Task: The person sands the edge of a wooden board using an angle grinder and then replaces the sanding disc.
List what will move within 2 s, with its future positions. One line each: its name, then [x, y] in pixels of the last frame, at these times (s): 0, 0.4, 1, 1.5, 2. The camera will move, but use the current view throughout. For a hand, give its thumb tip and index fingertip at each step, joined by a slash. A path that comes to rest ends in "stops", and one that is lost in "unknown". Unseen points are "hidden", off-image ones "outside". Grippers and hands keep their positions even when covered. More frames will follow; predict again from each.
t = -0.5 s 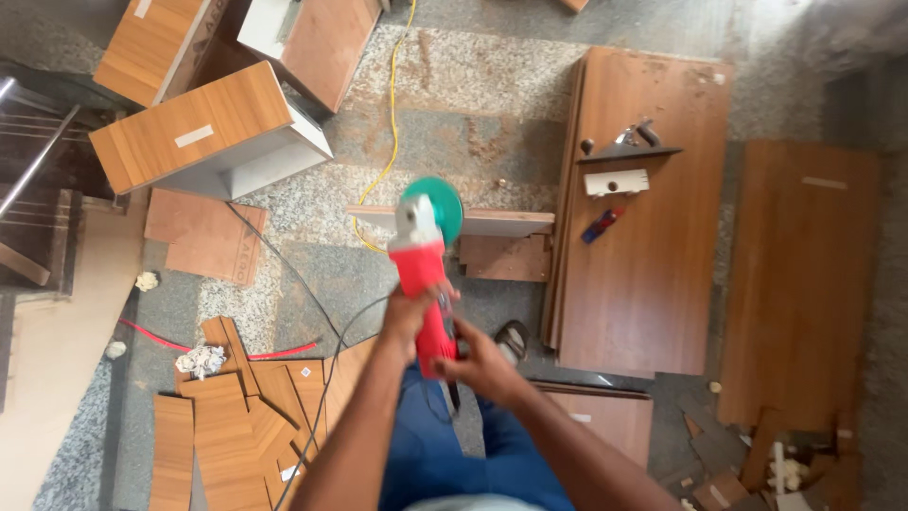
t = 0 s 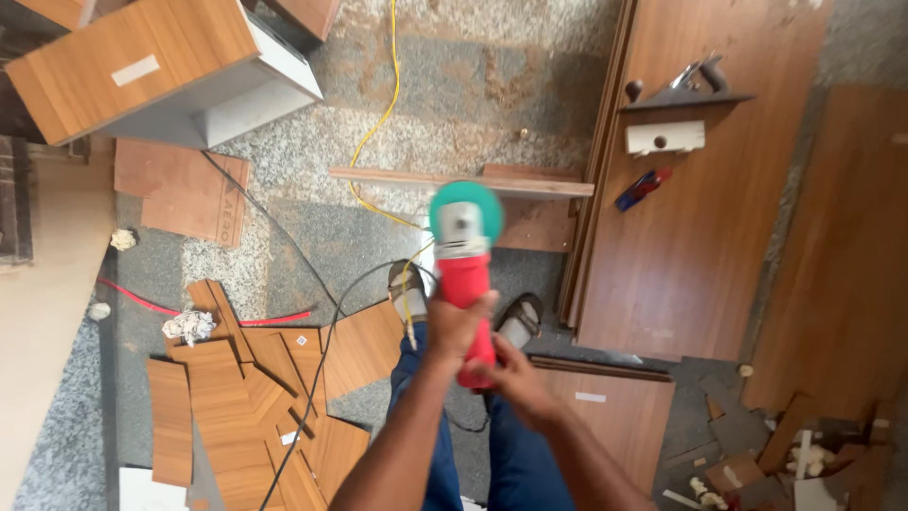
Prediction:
red angle grinder with green disc: [464, 277] [556, 266] [474, 260] [410, 259] [469, 272]
left hand: [495, 296]/[478, 281] [573, 289]/[540, 270] [491, 279]/[466, 267] [434, 268]/[421, 264] [488, 287]/[464, 274]
right hand: [483, 362]/[477, 339] [573, 315]/[535, 304] [497, 303]/[470, 301] [444, 292]/[423, 320] [496, 312]/[470, 314]

